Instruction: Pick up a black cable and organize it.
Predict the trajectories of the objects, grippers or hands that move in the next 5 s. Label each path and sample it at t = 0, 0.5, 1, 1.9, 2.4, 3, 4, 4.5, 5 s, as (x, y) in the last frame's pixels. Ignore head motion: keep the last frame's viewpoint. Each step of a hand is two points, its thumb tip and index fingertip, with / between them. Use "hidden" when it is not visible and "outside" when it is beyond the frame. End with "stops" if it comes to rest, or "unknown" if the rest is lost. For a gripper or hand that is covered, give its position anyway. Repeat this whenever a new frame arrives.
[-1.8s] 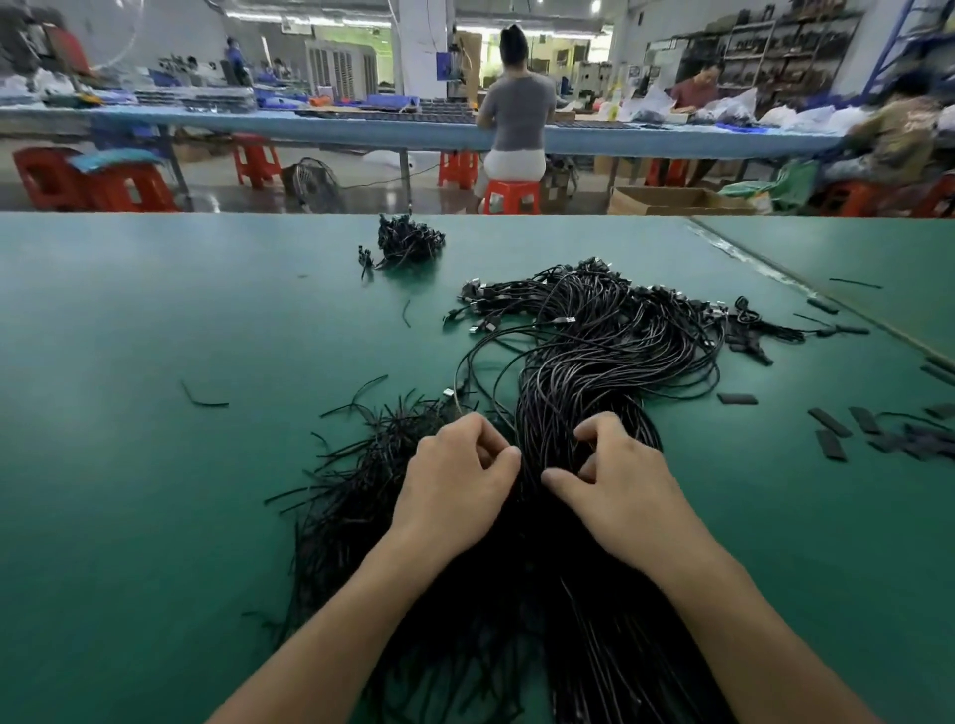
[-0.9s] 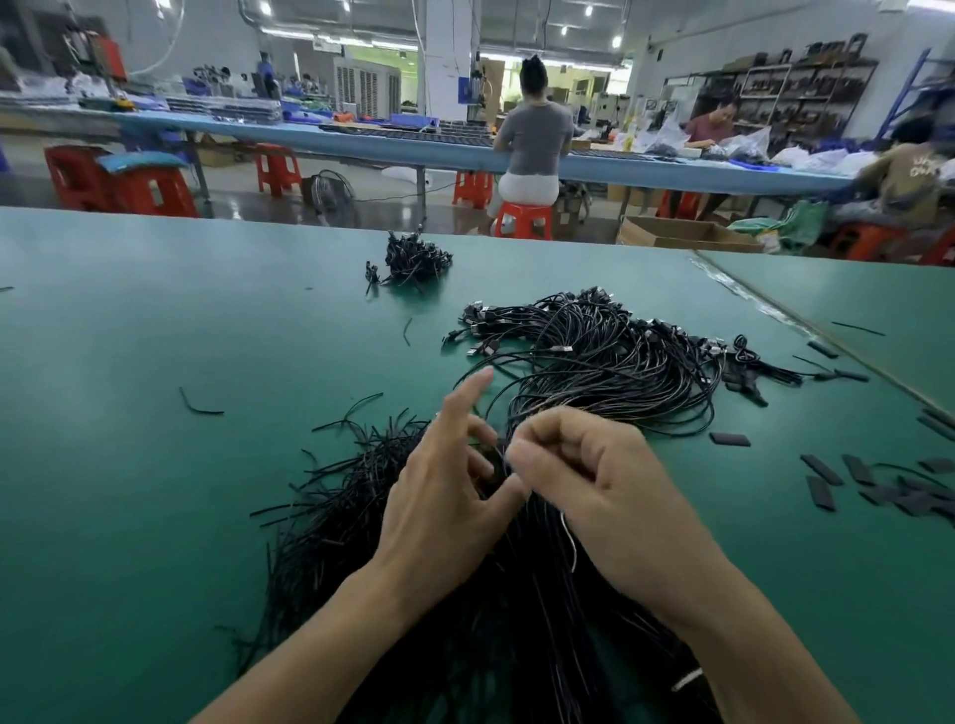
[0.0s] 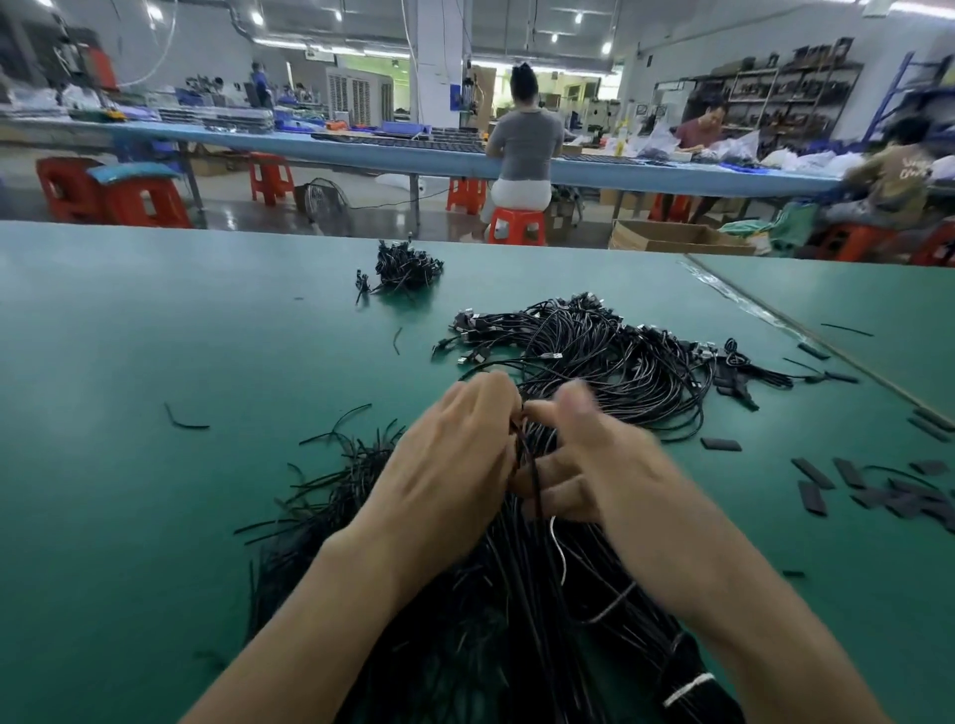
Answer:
black USB cable: (527, 440) (549, 369) (551, 400) (596, 452) (490, 452) (503, 451) (511, 481) (513, 497) (528, 462)
left hand: (519, 418)/(513, 439) (441, 354)/(459, 395) (529, 410)/(498, 458) (558, 408)/(561, 529) (490, 368)/(564, 388) (528, 401)/(543, 480) (551, 421)/(535, 524) (550, 423)/(514, 498) (603, 517)/(571, 460)
right hand: (559, 401)/(492, 411) (689, 361)/(647, 402) (605, 395)/(565, 422) (532, 456)/(548, 482) (523, 472)/(551, 524) (541, 437)/(540, 461) (533, 461)/(565, 452) (532, 458)/(550, 466) (541, 432)/(555, 439)

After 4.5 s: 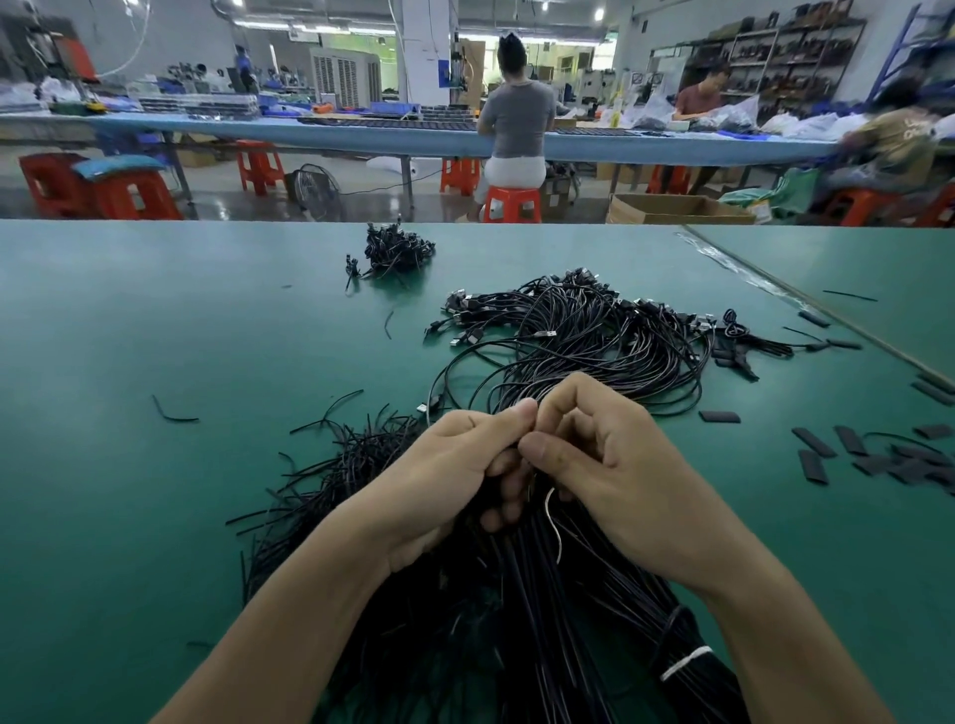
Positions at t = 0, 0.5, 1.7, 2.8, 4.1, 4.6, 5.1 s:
black USB cable: (500, 478) (515, 442) (459, 408) (526, 428) (503, 489) (501, 489) (517, 383)
left hand: (537, 401)/(500, 479) (594, 494)/(562, 438) (463, 372)/(418, 445) (519, 374)/(529, 460) (541, 534)/(499, 534) (542, 526)/(510, 533) (530, 423)/(529, 459)
right hand: (518, 437)/(536, 444) (527, 410)/(542, 416) (437, 506)/(440, 471) (534, 407)/(550, 402) (501, 488)/(491, 477) (493, 477)/(493, 483) (520, 409)/(510, 422)

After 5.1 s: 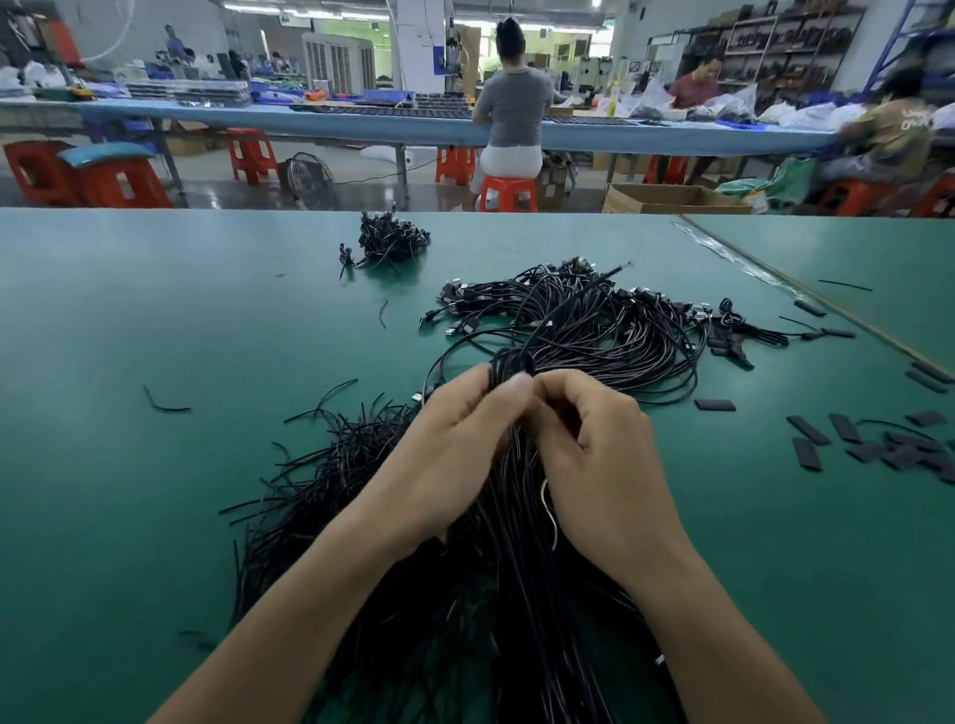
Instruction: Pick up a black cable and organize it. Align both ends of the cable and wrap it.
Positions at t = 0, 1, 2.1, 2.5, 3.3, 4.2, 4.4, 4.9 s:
black USB cable: (513, 369) (516, 382) (491, 424) (495, 421) (490, 386) (519, 393) (500, 365) (304, 381)
black twist tie: hidden (525, 409) (505, 420) (505, 423) (505, 403) (525, 415) hidden hidden
left hand: (526, 410)/(525, 445) (533, 413)/(499, 336) (503, 417)/(496, 409) (496, 348)/(491, 365) (533, 422)/(524, 434) (524, 434)/(481, 327) (492, 394)/(502, 368) (292, 409)/(300, 394)
right hand: (516, 396)/(506, 409) (527, 399)/(520, 426) (509, 407)/(507, 425) (508, 418)/(507, 441) (510, 394)/(512, 409) (529, 407)/(521, 441) (524, 396)/(510, 425) (492, 475)/(512, 472)

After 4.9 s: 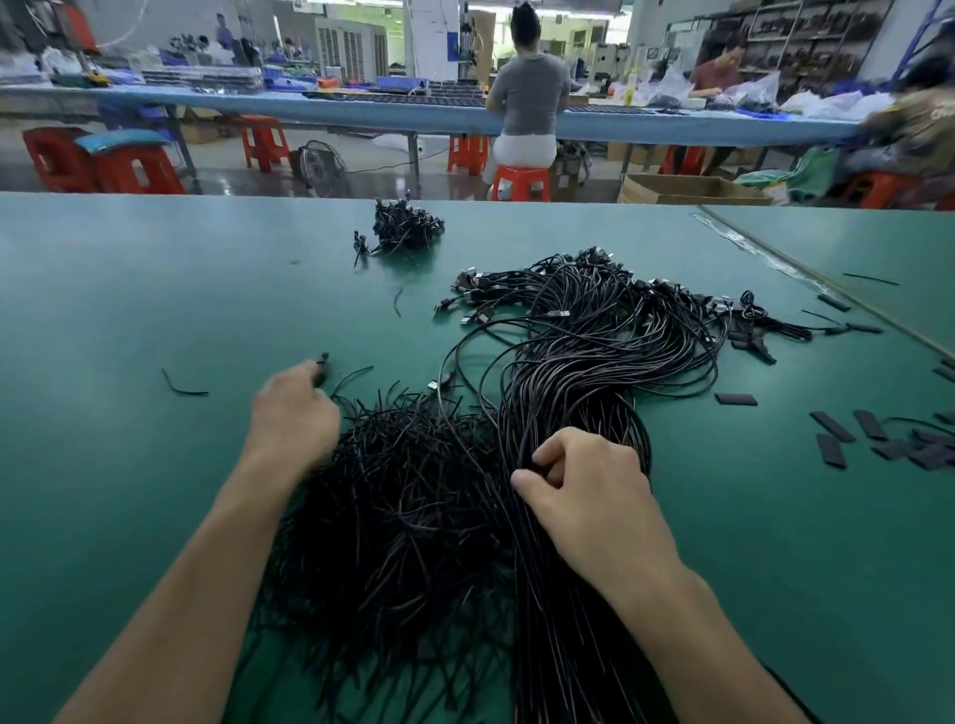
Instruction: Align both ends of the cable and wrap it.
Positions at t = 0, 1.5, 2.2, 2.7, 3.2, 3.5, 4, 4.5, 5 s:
black USB cable: (321, 367) (287, 406) stops
black USB cable: hidden (474, 390) (548, 349) (523, 408) (588, 567) (462, 428) (507, 440) (464, 398) (493, 405)
left hand: (309, 395)/(316, 380) (504, 325)/(418, 376) (488, 342)/(434, 362) (505, 381)/(459, 435) (581, 384)/(565, 483) (460, 318)/(521, 338) (543, 358)/(527, 489) (449, 305)/(515, 320) (526, 361)/(510, 448)
right hand: (510, 464)/(530, 462) (568, 461)/(558, 477) (668, 334)/(631, 376) (536, 420)/(530, 435) (552, 373)/(537, 404) (483, 451)/(480, 482) (524, 402)/(544, 425) (482, 441)/(485, 481) (551, 380)/(552, 395)

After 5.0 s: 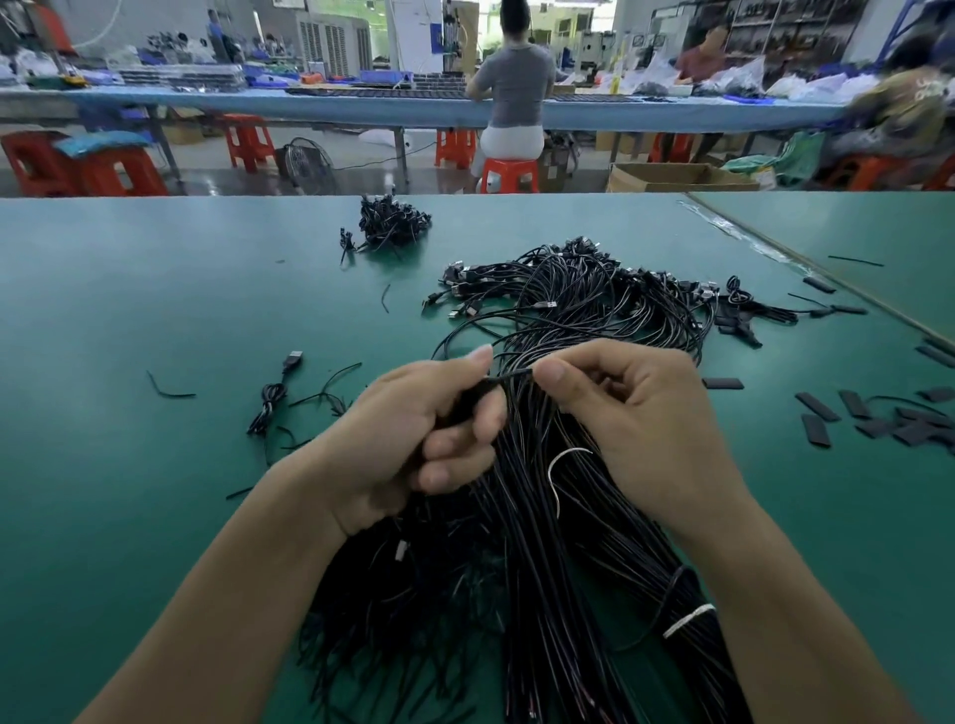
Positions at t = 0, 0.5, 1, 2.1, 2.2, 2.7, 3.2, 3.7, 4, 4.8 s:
black USB cable: (475, 396) (449, 395) (492, 408) (514, 426) (511, 430) (424, 370) (447, 389) (492, 407) (516, 419) (486, 384)
left hand: (505, 350)/(491, 437) (450, 323)/(488, 335) (519, 360)/(446, 447) (567, 466)/(516, 483) (548, 450)/(500, 482) (437, 372)/(402, 417) (490, 369)/(426, 436) (550, 389)/(472, 458) (526, 370)/(482, 450) (479, 336)/(461, 414)
right hand: (532, 368)/(533, 384) (472, 439)/(494, 483) (505, 401)/(526, 413) (527, 401)/(536, 399) (521, 410)/(524, 406) (460, 524)/(493, 508) (468, 493)/(491, 501) (518, 426)/(531, 430) (512, 405)/(507, 403) (495, 407)/(481, 408)

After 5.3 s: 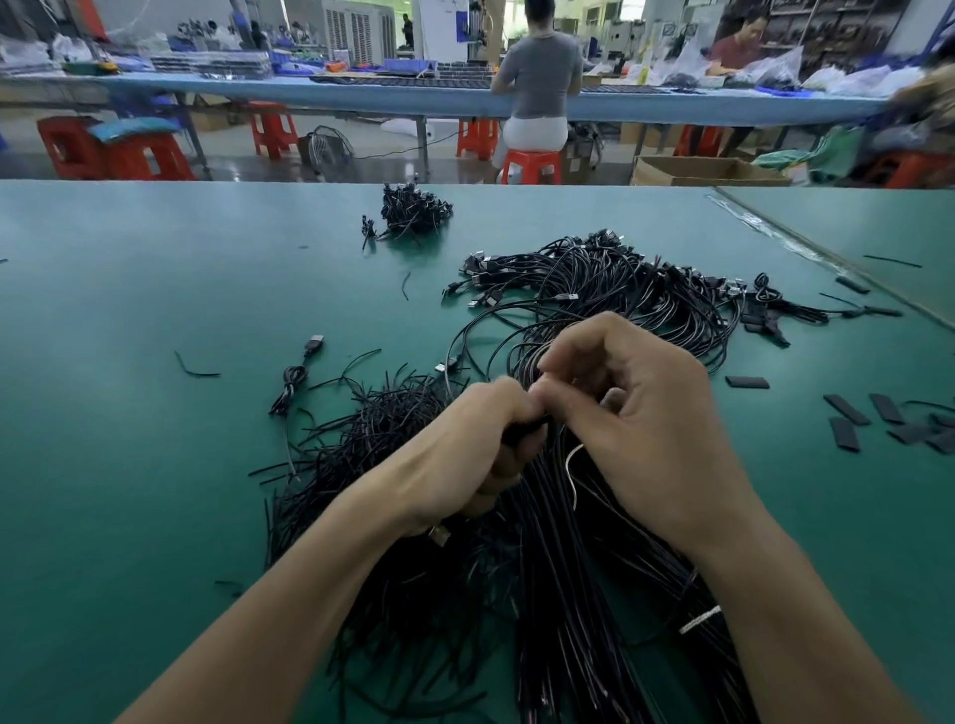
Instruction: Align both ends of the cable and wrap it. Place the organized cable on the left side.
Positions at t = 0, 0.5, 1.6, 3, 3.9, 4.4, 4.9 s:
black USB cable: (522, 430) (526, 440) (551, 361) (529, 363) (558, 382) (529, 364) (505, 403)
black twist tie: hidden hidden (559, 370) (540, 373) (539, 372) (538, 372) (516, 395)
left hand: (543, 420)/(517, 457) (559, 468)/(517, 476) (551, 362)/(558, 335) (531, 369)/(536, 418) (514, 343)/(587, 399) (524, 368)/(547, 381) (518, 355)/(500, 423)
right hand: (534, 390)/(544, 374) (525, 429)/(510, 416) (540, 376)/(543, 398) (541, 355)/(535, 375) (568, 354)/(563, 375) (537, 373)/(540, 374) (518, 402)/(509, 393)

